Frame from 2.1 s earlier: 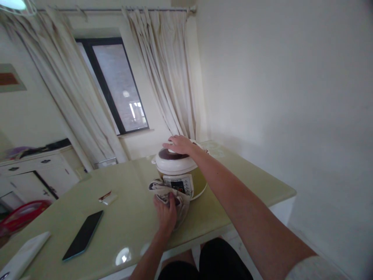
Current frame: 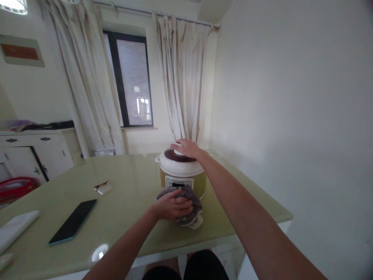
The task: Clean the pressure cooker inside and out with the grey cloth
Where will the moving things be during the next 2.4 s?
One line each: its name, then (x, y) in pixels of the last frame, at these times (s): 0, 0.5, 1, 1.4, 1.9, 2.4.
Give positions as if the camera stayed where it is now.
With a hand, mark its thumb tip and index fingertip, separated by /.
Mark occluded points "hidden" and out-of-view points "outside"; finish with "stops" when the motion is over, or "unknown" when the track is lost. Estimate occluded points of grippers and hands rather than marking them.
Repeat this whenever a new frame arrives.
grey cloth: (184, 206) (163, 187) (173, 187) (193, 190) (196, 183) (193, 166)
left hand: (180, 209)/(190, 210) (163, 182)/(162, 173) (174, 186)/(163, 176) (203, 206)/(209, 193) (205, 196)/(211, 184) (210, 164)/(207, 155)

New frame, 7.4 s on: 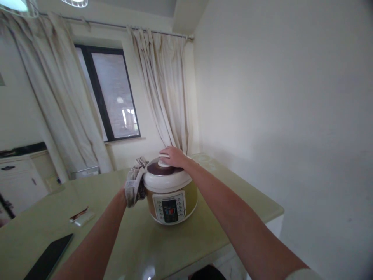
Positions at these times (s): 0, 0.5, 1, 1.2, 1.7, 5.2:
white and gold pressure cooker: (170, 191) (168, 196) (164, 193) (169, 192) (170, 192) (193, 192)
grey cloth: hidden (149, 220) (159, 213) (167, 201) (189, 174) (162, 180)
right hand: (159, 159)/(158, 154) (155, 162)/(154, 159) (182, 176)/(178, 165) (196, 197)/(195, 187) (196, 207)/(197, 195) (219, 193)/(217, 185)

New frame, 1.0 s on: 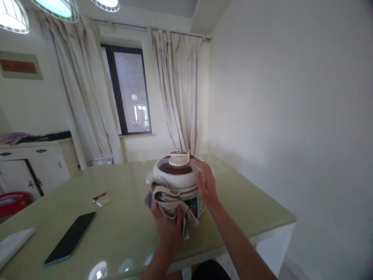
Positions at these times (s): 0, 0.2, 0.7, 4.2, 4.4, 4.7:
white and gold pressure cooker: (179, 185) (180, 186) (180, 187) (202, 189) stops
grey cloth: (171, 204) (180, 194) (200, 172) (175, 174) (176, 171) (178, 164)
left hand: (179, 208)/(162, 194) (194, 201)/(189, 180) (212, 176)/(213, 170) (173, 154)/(177, 160) unknown
right hand: (196, 172)/(192, 162) (206, 194)/(205, 184) (205, 204)/(206, 193) (229, 193)/(226, 186) stops

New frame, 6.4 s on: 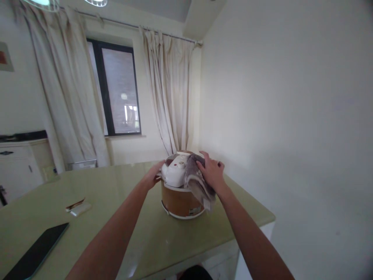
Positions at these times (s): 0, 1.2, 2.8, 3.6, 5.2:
white and gold pressure cooker: (184, 185) (178, 185) (173, 184) stops
grey cloth: (199, 180) (182, 180) (200, 179) hidden (161, 190)
left hand: (166, 160)/(166, 162) (155, 168)/(154, 164) (168, 162)/(171, 158) (166, 163)/(172, 158) (176, 163)/(178, 159)
right hand: (198, 161)/(199, 153) (167, 190)/(168, 172) (201, 172)/(201, 166) unknown

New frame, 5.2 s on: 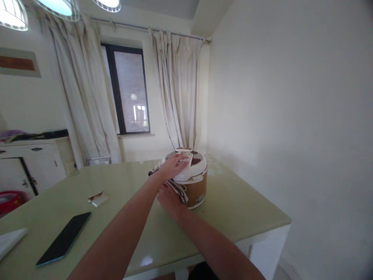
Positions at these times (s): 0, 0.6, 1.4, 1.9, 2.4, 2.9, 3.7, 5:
grey cloth: (173, 187) (213, 182) (199, 183) (188, 171) (180, 171) (187, 196) (208, 189) (203, 185)
left hand: (187, 161)/(188, 158) (187, 161)/(186, 160) (186, 157)/(185, 160) (175, 145)/(188, 154) (175, 146)/(179, 155) (186, 162)/(184, 158) (186, 160)/(185, 160) (185, 159)/(186, 159)
right hand: (159, 195)/(151, 193) (210, 178)/(211, 168) (199, 168)/(198, 162) (181, 159)/(183, 153) (162, 178)/(163, 172) (178, 212)/(170, 201) (212, 172)/(206, 169) (206, 173)/(206, 163)

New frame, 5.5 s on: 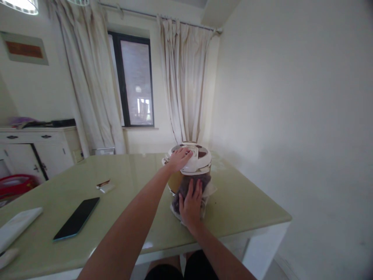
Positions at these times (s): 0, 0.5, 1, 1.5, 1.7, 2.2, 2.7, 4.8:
grey cloth: (191, 194) (201, 192) (209, 191) (185, 194) (204, 191) (208, 160) hidden (191, 148)
left hand: (191, 152)/(191, 153) (189, 153)/(190, 152) (191, 154)/(190, 153) (191, 156)/(190, 153) (191, 157)/(190, 153) (188, 156)/(190, 153) (187, 156)/(190, 153) (188, 157)/(181, 143)

